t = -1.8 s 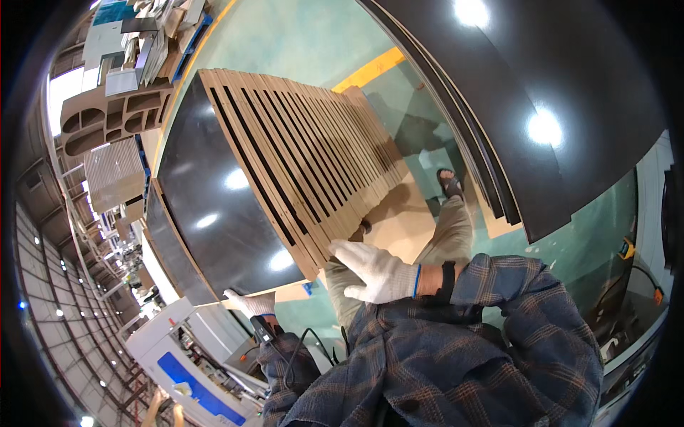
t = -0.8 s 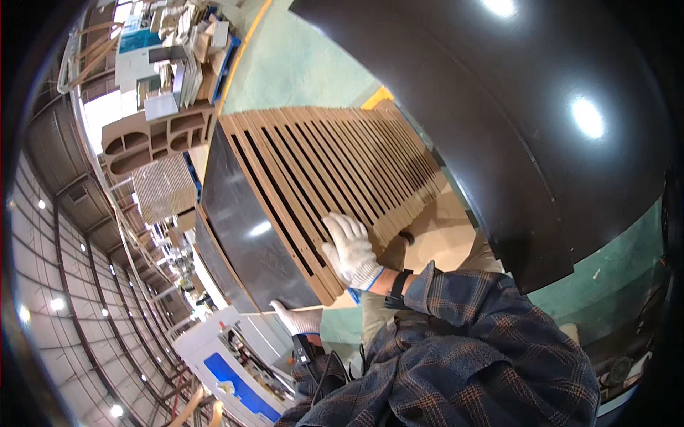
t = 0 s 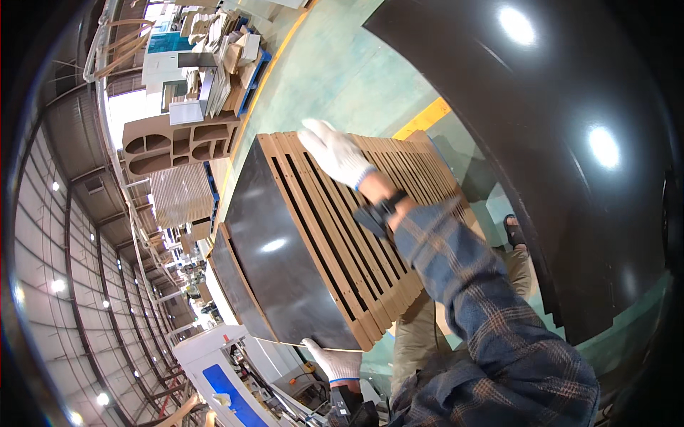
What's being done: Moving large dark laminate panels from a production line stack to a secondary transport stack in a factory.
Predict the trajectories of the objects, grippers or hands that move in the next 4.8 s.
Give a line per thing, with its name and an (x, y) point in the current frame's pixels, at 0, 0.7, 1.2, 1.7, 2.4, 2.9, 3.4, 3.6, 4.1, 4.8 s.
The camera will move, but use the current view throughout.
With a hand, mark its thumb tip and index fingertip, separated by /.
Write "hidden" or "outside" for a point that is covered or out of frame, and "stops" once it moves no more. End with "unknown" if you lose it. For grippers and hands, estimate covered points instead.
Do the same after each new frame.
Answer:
large dark laminate panel: (273, 251) (271, 263) (273, 248) (261, 256) (273, 253) (269, 253) (268, 253) (269, 250) (280, 261) (283, 263)
left hand: (304, 337)/(327, 319) (303, 340)/(327, 326) (301, 325)/(328, 308) (301, 336)/(326, 322) (302, 332)/(326, 310) (298, 331)/(327, 312) (296, 333)/(323, 309) (296, 332)/(323, 310) (311, 326)/(329, 304) (306, 323)/(320, 315)
right hand: (303, 135)/(309, 123) (320, 213)/(319, 188) (329, 372)/(312, 336) (364, 350)/(355, 330) (351, 352)/(336, 323) (343, 348)/(337, 330) (346, 355)/(344, 338) (346, 354)/(344, 338) (361, 346)/(350, 330) (363, 336)/(339, 326)

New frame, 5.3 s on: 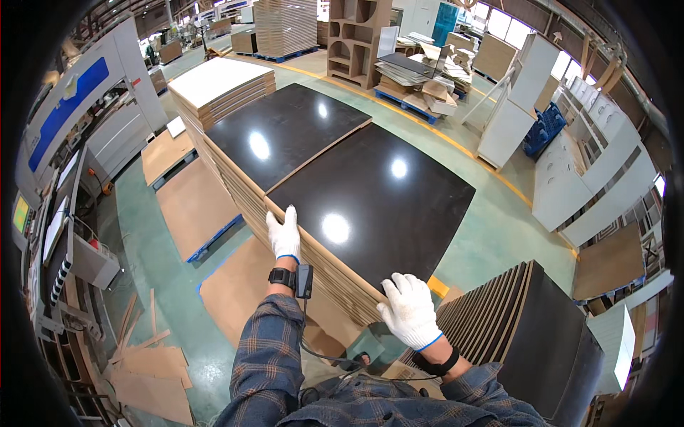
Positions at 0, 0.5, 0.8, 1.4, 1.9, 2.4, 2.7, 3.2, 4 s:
left hand: (291, 206)/(271, 211) (297, 209)/(275, 213) (361, 257)/(326, 249) (380, 264)/(344, 256) (333, 236)/(297, 226) (294, 191)/(271, 177) (253, 193)/(241, 180) (214, 141)/(210, 138) (214, 149)/(217, 144)
right hand: (384, 306)/(388, 284) (408, 271)/(413, 246) (414, 269)/(416, 243) (392, 288)/(387, 251) (377, 293)/(378, 255) (375, 303)/(377, 265) (390, 312)/(390, 278) (331, 172)/(337, 178) (375, 171)/(386, 182)

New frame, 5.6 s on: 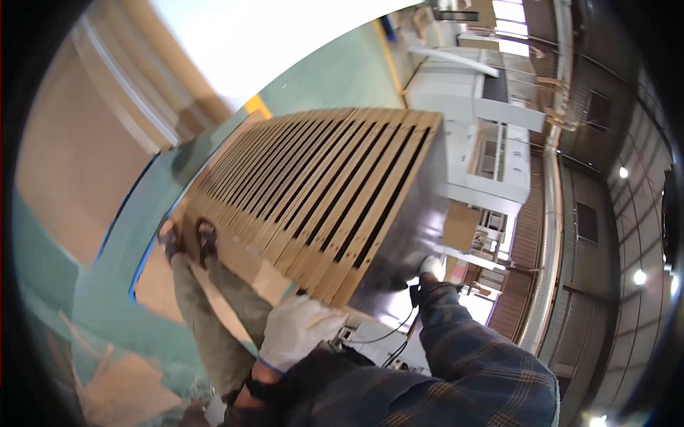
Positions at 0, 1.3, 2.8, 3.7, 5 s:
left hand: (339, 322)/(327, 318) (287, 280)/(278, 275) (69, 299)/(69, 302) (51, 231)/(50, 232) (127, 248)/(134, 245)
right hand: (420, 261)/(419, 264) (429, 255)/(428, 256) (336, 274)/(376, 274) (314, 295)/(359, 302) (242, 263)/(270, 290)

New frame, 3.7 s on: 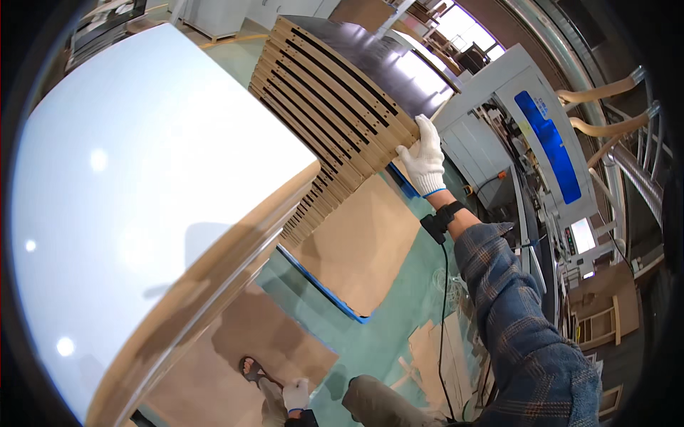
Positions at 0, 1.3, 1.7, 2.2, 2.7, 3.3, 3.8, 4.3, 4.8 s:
left hand: (306, 379)/(306, 381) (328, 298)/(326, 292) (304, 288)/(303, 288) (295, 290)/(304, 284) (292, 279)/(296, 280) (310, 274)/(315, 275) (320, 296)/(320, 295) (332, 320)/(330, 318) (333, 327)/(329, 322)
right hand: (403, 146)/(420, 117) (362, 194)/(389, 179) (372, 137)/(408, 131) (380, 153)/(414, 149) (400, 120)/(437, 120) (346, 176)/(376, 170) (336, 189)/(365, 180) (314, 215)/(343, 202) (306, 235)/(324, 221)

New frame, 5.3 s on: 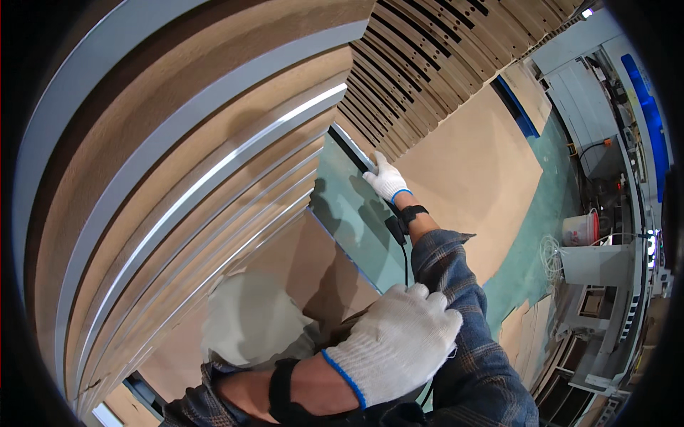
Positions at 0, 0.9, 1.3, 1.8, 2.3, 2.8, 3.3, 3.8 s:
left hand: (449, 345)/(438, 326) (432, 352)/(424, 327) (429, 347)/(420, 322) (429, 344)/(421, 321) (428, 348)/(426, 324) (428, 347)/(429, 325) (433, 349)/(433, 325) (451, 288)/(443, 276)
right hand: (365, 177)/(374, 155) (368, 171)/(379, 152) (366, 170)/(374, 145) (362, 158)/(373, 133) (367, 149)/(379, 123) (374, 143)/(389, 114) (381, 133)/(400, 101) (392, 129)/(409, 95)

